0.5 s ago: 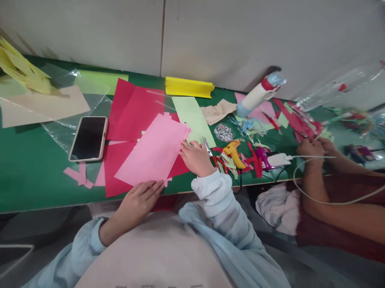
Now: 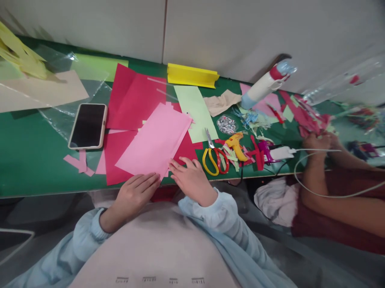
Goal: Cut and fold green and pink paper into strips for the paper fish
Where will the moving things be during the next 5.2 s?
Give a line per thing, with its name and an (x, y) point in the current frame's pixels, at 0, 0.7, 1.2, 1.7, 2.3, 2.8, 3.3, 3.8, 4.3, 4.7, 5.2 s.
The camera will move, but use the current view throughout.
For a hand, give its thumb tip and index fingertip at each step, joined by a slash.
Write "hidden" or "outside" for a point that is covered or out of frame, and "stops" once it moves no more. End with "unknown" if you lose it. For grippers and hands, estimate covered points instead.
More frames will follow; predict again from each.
pink paper sheet: (155, 141) (156, 140) (150, 143) (153, 131) (149, 135) stops
left hand: (152, 187)/(161, 182) (152, 186)/(163, 182) (131, 183)/(139, 179) (175, 146)/(180, 147) (179, 144)/(184, 143) (181, 145)/(188, 143) (181, 146)/(188, 143) (180, 145)/(186, 145) (181, 148)/(187, 143) stops
right hand: (173, 175)/(168, 165) (178, 160)/(174, 152) (176, 160)/(173, 151) (177, 161)/(173, 151) (192, 149)/(188, 141) stops

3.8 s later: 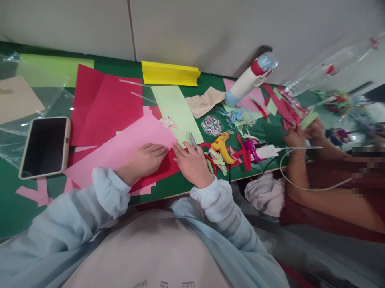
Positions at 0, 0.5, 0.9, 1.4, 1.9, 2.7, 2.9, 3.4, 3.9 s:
right hand: (176, 158)/(172, 147) (174, 159)/(170, 148) (175, 158)/(170, 147) (176, 158)/(171, 147) (176, 156)/(171, 146) (177, 156)/(172, 147) (172, 160)/(167, 151) (180, 151)/(176, 143) (177, 154)/(172, 144)

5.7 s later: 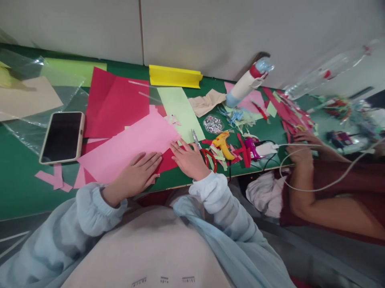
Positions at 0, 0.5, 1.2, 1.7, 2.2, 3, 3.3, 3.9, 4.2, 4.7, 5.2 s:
pink paper sheet: (131, 146) (131, 147) (133, 148) (132, 151) (136, 150) (165, 147) (156, 167) (140, 172) (141, 176) stops
yellow and red handled scissors: (202, 153) (200, 153) (199, 154) (204, 155) (205, 173) (201, 197) (189, 225) (187, 232) (185, 233) (181, 235) (180, 235)
left hand: (157, 175)/(163, 159) (156, 175)/(163, 162) (130, 177)/(138, 167) (129, 186)/(129, 173) (131, 176)/(132, 178) (154, 168)/(145, 168) (150, 191)/(142, 191) (147, 209)/(152, 210) (159, 217)/(156, 222) (160, 219)/(157, 226) (161, 219)/(157, 227)
right hand: (174, 156)/(169, 146) (195, 152)/(194, 153) (201, 163)/(207, 155) (203, 166)/(210, 152) (200, 185)/(207, 165) (195, 215)/(194, 189) (187, 250)/(180, 217) (188, 252)/(177, 225) (187, 254)/(175, 229) (184, 252)/(170, 232) (181, 249)/(171, 236)

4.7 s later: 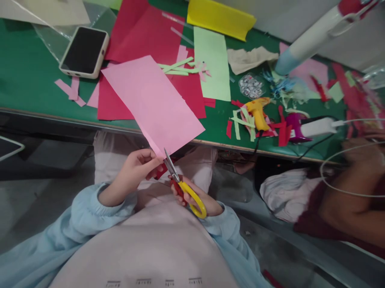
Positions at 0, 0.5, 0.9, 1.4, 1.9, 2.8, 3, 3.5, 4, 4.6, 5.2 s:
pink paper sheet: (155, 105) (155, 105) (155, 106) (155, 106) (155, 106) (157, 109) (157, 109) (157, 110) (158, 111) stops

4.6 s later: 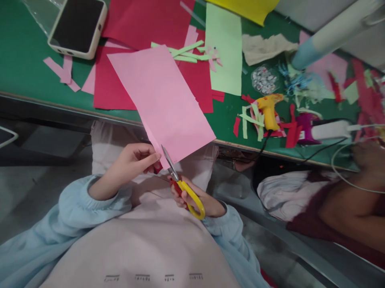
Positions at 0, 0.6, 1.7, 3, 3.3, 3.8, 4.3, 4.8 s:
pink paper sheet: (162, 104) (162, 105) (165, 109) (168, 112) (168, 112) (168, 114) (168, 117) (168, 118)
left hand: (164, 155)/(158, 166) (165, 157)/(158, 167) (162, 154)/(156, 163) (163, 157)/(157, 166) (162, 157)/(157, 167) (158, 149)/(154, 158) stops
right hand: (182, 191)/(168, 180) (180, 193)/(169, 182) (181, 192)/(167, 180) (178, 190)/(171, 188) (178, 192)/(171, 186) (179, 193)/(170, 185) (179, 191)/(173, 189) (179, 194)/(173, 189)

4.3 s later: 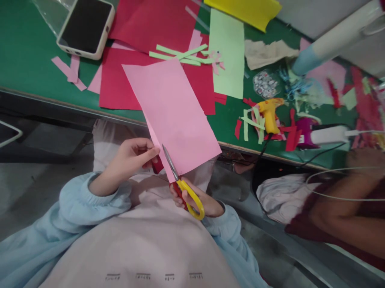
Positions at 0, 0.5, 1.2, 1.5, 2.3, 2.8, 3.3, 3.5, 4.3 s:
yellow and red handled scissors: (181, 184) (181, 184) (180, 185) (181, 184) (180, 184) (182, 186) (183, 186) (184, 187) (190, 191)
right hand: (181, 191)/(174, 188) (181, 193)/(174, 188) (181, 192)/(175, 189) (182, 191)/(174, 189) (179, 191)/(174, 189) (182, 192)/(171, 187) (184, 193)/(173, 190) (186, 194)/(177, 192) (194, 196)/(178, 193)

